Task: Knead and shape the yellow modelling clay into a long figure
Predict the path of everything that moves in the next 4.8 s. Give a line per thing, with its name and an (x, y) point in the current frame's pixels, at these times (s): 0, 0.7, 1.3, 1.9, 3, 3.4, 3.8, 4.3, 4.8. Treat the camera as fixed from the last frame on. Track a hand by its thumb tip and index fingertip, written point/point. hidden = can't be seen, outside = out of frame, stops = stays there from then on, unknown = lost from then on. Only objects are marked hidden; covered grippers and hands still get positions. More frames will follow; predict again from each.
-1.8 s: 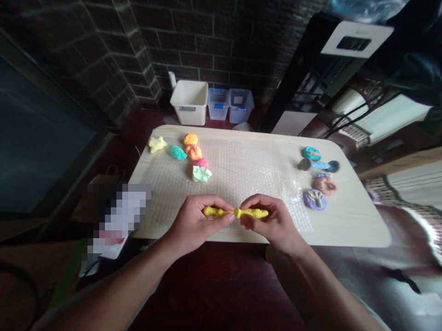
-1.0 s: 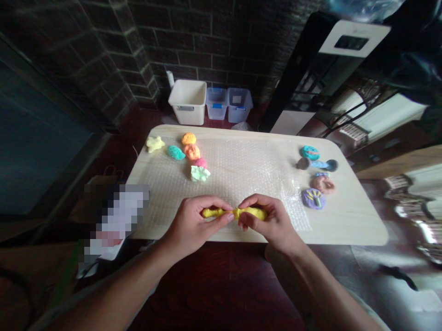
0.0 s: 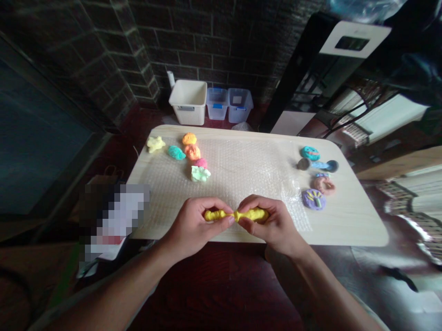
left hand: (235, 218)/(234, 217) (233, 216)/(232, 217) (232, 216)/(232, 216) (230, 220)/(233, 223) (231, 217)/(232, 214) (229, 215)/(231, 213) (231, 214)/(231, 214) (230, 217)/(232, 216) (231, 214)/(230, 207)
right hand: (239, 221)/(239, 217) (236, 221)/(239, 215) (238, 218)/(239, 213) (237, 220)/(240, 220) (237, 219)/(239, 211) (237, 218)/(237, 213) (239, 215)/(240, 208) (236, 220)/(237, 215) (237, 216)/(237, 212)

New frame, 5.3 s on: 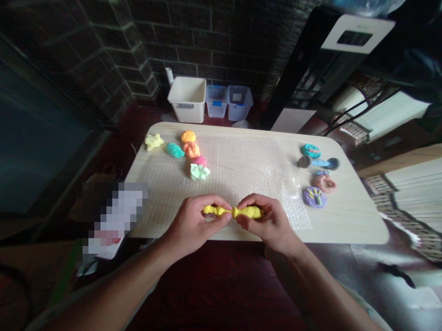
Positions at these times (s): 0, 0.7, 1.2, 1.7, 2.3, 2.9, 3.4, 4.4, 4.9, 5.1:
long yellow clay figure: (235, 212) (235, 210) (235, 209) (235, 213) (236, 213) (234, 201) stops
left hand: (231, 214)/(232, 214) (231, 210)/(231, 208) (231, 211)/(231, 207) (233, 215)/(232, 214) (231, 216)/(232, 215) (240, 211)/(234, 205) (239, 212)/(234, 206) (241, 212)/(236, 204) (236, 202)/(236, 202) (236, 202)/(235, 201)
right hand: (235, 221)/(239, 214) (237, 216)/(238, 211) (237, 215)/(239, 209) (236, 219)/(239, 214) (236, 220)/(239, 213) (236, 213)/(242, 205) (237, 213)/(236, 199) (240, 211)/(239, 202) (237, 214)/(234, 200) (232, 218)/(234, 198)

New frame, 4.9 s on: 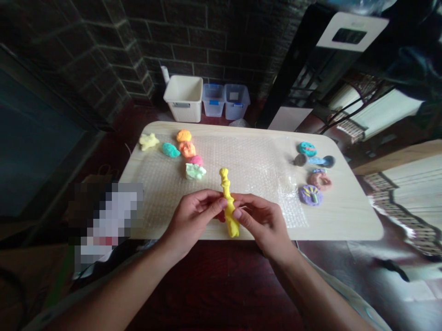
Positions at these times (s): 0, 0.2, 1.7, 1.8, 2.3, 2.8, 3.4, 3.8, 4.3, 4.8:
long yellow clay figure: (229, 203) (229, 200) (232, 201) (231, 203) (232, 205) (232, 213) (232, 213) (232, 212) (234, 212) (231, 216)
left hand: (231, 201)/(232, 201) (231, 201)/(230, 201) (237, 209)/(233, 199) (238, 211)/(233, 203) (232, 203)/(227, 202) (231, 209)/(233, 211) (229, 210)/(232, 210) stops
right hand: (232, 214)/(229, 199) (227, 217)/(229, 197) (235, 206)/(234, 200) (236, 207)/(235, 202) (237, 209)/(233, 203) (240, 215)/(229, 213) (239, 216)/(230, 213) (240, 217)/(231, 213) (242, 216)/(234, 213) (238, 217)/(233, 215)

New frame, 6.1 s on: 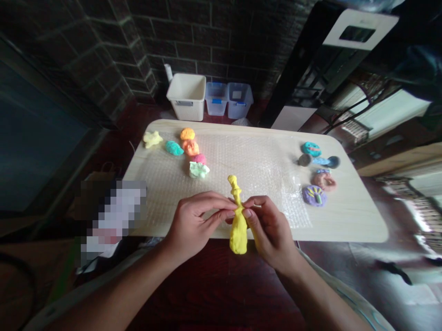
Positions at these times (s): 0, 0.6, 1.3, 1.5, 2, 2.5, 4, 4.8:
long yellow clay figure: (239, 211) (237, 209) (238, 205) (234, 212) (234, 213) (230, 210) (227, 213) (221, 210)
left hand: (232, 209)/(239, 209) (234, 209)/(236, 208) (239, 214)/(238, 213) (232, 219)/(232, 212) (232, 219)/(237, 215) (226, 215)/(231, 211) (231, 216)/(234, 215) (230, 216)/(234, 220)
right hand: (245, 214)/(243, 209) (240, 219)/(239, 214) (247, 212)/(256, 187) (247, 217)/(249, 191) (238, 220)/(239, 212) (238, 220)/(236, 202) (237, 223)/(233, 214) (231, 218)/(232, 219)

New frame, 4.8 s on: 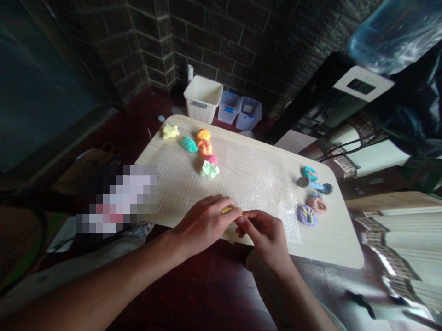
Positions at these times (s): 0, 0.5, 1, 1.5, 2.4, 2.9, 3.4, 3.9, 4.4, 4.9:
long yellow clay figure: (229, 211) (236, 216) (244, 219) (235, 219) (238, 219) (238, 221) (239, 222) (241, 220) (242, 220) (245, 218)
left hand: (237, 217)/(238, 222) (235, 221)/(239, 216) (237, 219)/(240, 222) (236, 222)/(232, 227) (236, 224)/(235, 221) (240, 228)/(239, 226) (241, 229)/(242, 223) (237, 226)/(240, 216) (240, 224)/(239, 221) (247, 219)/(242, 218)
right hand: (238, 219)/(236, 221) (242, 225)/(238, 219) (239, 222)/(239, 222) (242, 229)/(237, 222) (242, 227)/(242, 217) (244, 228)/(242, 226) (245, 227)/(243, 227) (246, 223)/(245, 220) (247, 225)/(245, 223) (248, 226)/(246, 219)

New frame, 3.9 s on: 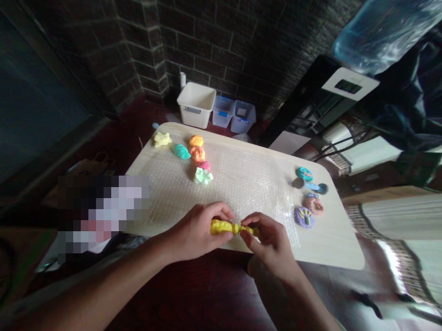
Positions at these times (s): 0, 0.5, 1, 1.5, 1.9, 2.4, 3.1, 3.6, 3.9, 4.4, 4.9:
long yellow clay figure: (235, 228) (236, 228) (239, 226) (239, 226) (239, 226) (237, 229) (235, 220) (238, 198) (237, 199) (253, 221) (329, 324)
left hand: (231, 234)/(234, 223) (234, 232)/(233, 229) (240, 227)/(235, 226) (237, 229)/(236, 227) (238, 232)/(235, 229) (242, 229)/(234, 232) (238, 215)/(227, 217) (237, 205)/(240, 199) (245, 209)/(240, 195) (260, 218)/(256, 210) (316, 299)/(301, 270)
right hand: (241, 231)/(240, 227) (241, 233)/(240, 230) (242, 233)/(240, 227) (242, 231)/(241, 227) (242, 231)/(242, 229) (242, 234)/(242, 234) (242, 229)/(244, 220) (255, 210)/(252, 197) (242, 214)/(237, 202) (266, 240)/(247, 241) outside/(295, 312)

